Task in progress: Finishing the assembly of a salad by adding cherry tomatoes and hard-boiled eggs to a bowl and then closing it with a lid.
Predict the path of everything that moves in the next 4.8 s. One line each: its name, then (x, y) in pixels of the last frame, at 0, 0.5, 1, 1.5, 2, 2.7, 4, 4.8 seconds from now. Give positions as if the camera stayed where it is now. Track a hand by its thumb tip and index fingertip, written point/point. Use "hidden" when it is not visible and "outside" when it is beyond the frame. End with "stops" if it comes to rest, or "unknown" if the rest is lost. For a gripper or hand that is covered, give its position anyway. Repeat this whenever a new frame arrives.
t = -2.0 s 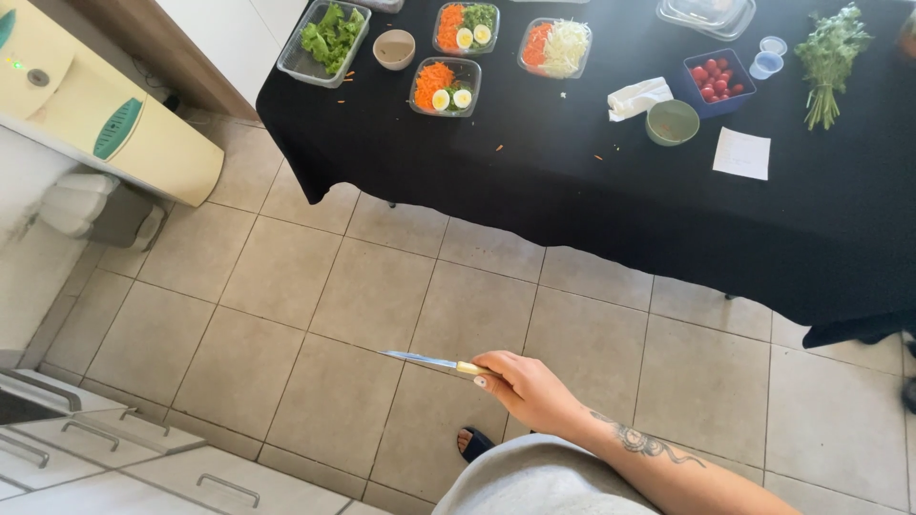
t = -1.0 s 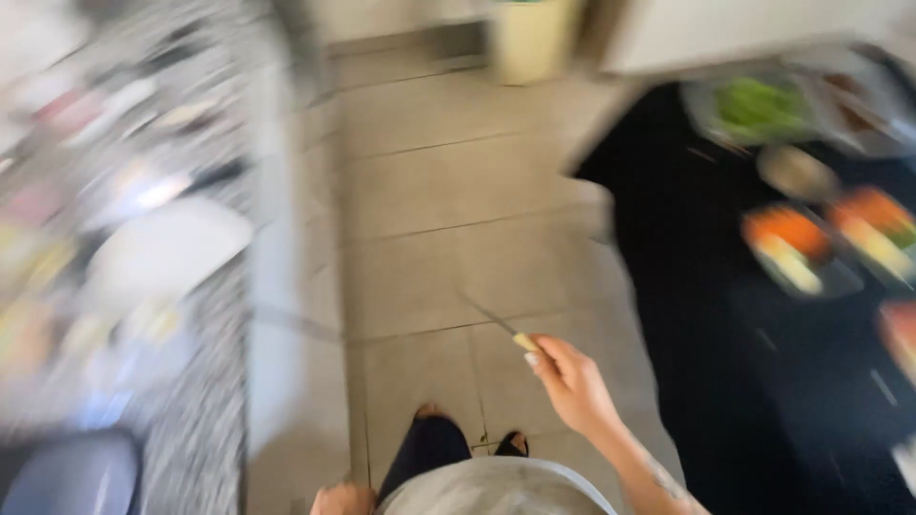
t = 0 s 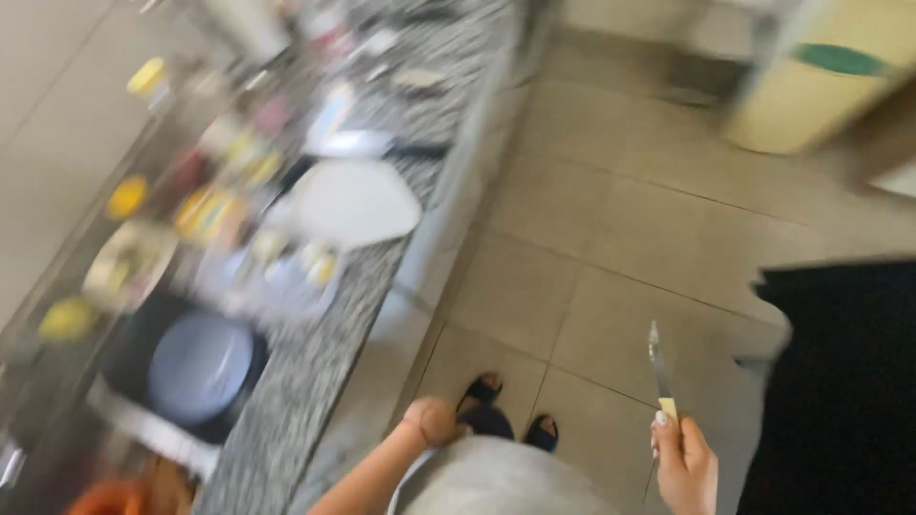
small knife with cream handle: (663, 383) (434, 295) (355, 203) (287, 185) (183, 170) (181, 239) (176, 248) (188, 251)
peeled hard-boiled egg: (311, 255) (311, 255) (311, 255) (304, 249) (211, 233) (196, 255) (189, 252) (200, 255)
left hand: (470, 430)/(475, 404) (332, 418)/(336, 406) (304, 257)/(287, 256) (314, 257)/(291, 247) (197, 236)/(185, 219) (174, 263)/(181, 251) (168, 259)/(174, 242) (176, 268)/(183, 247)
right hand: (666, 418)/(654, 447) (452, 323)/(476, 330) (379, 237)/(395, 240) (318, 224)/(332, 213) (223, 232)/(237, 213) (266, 255)/(229, 246) (259, 262)/(220, 253) (266, 261)/(228, 254)

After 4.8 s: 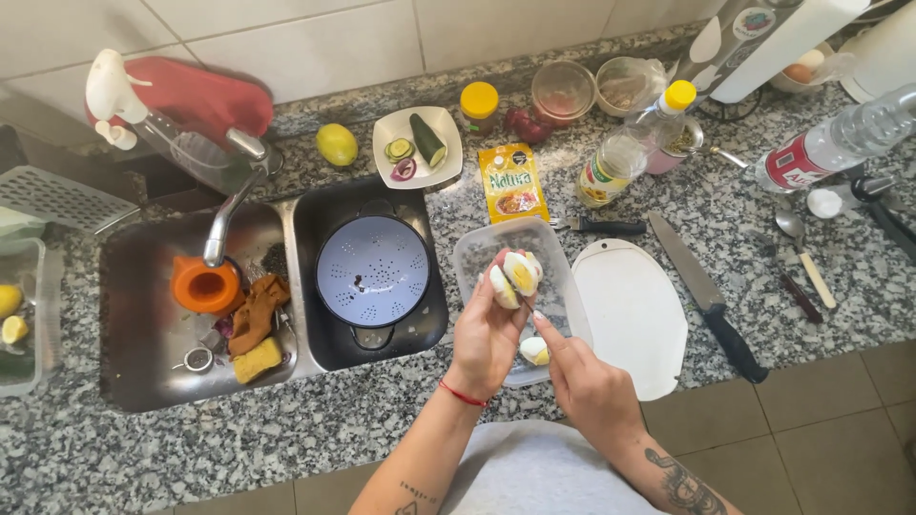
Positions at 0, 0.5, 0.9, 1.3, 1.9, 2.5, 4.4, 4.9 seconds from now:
small knife with cream handle: (527, 302) (619, 299) (688, 315) outside hidden hidden hidden hidden
peeled hard-boiled egg: (512, 279) (513, 292) (602, 337) outside outside outside outside outside
left hand: (489, 276)/(507, 253) (492, 279)/(512, 265) (593, 326)/(602, 306) outside outside outside outside unknown
right hand: (554, 356)/(540, 321) (637, 345)/(636, 317) (673, 356)/(683, 337) outside outside outside outside unknown

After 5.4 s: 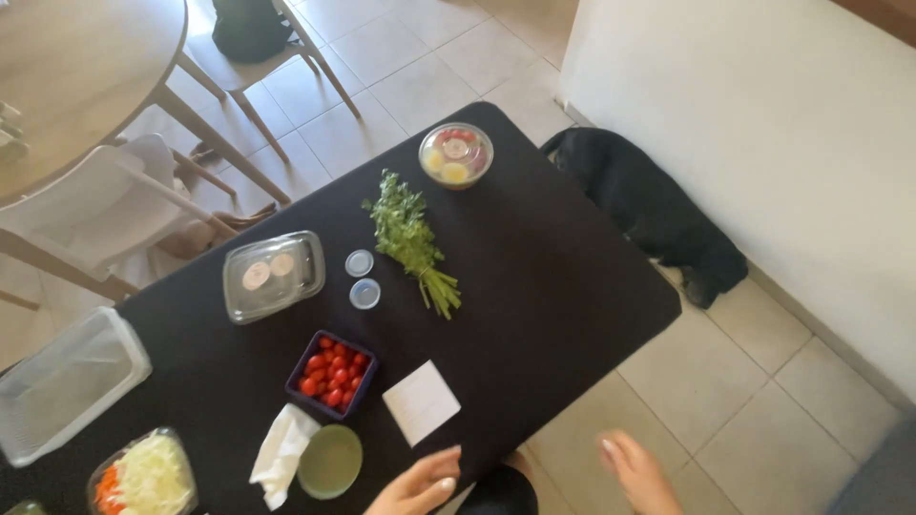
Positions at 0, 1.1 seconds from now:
left hand: (450, 482)/(458, 450) (500, 324)/(495, 314)
right hand: (608, 444)/(597, 446) (489, 148)/(491, 143)

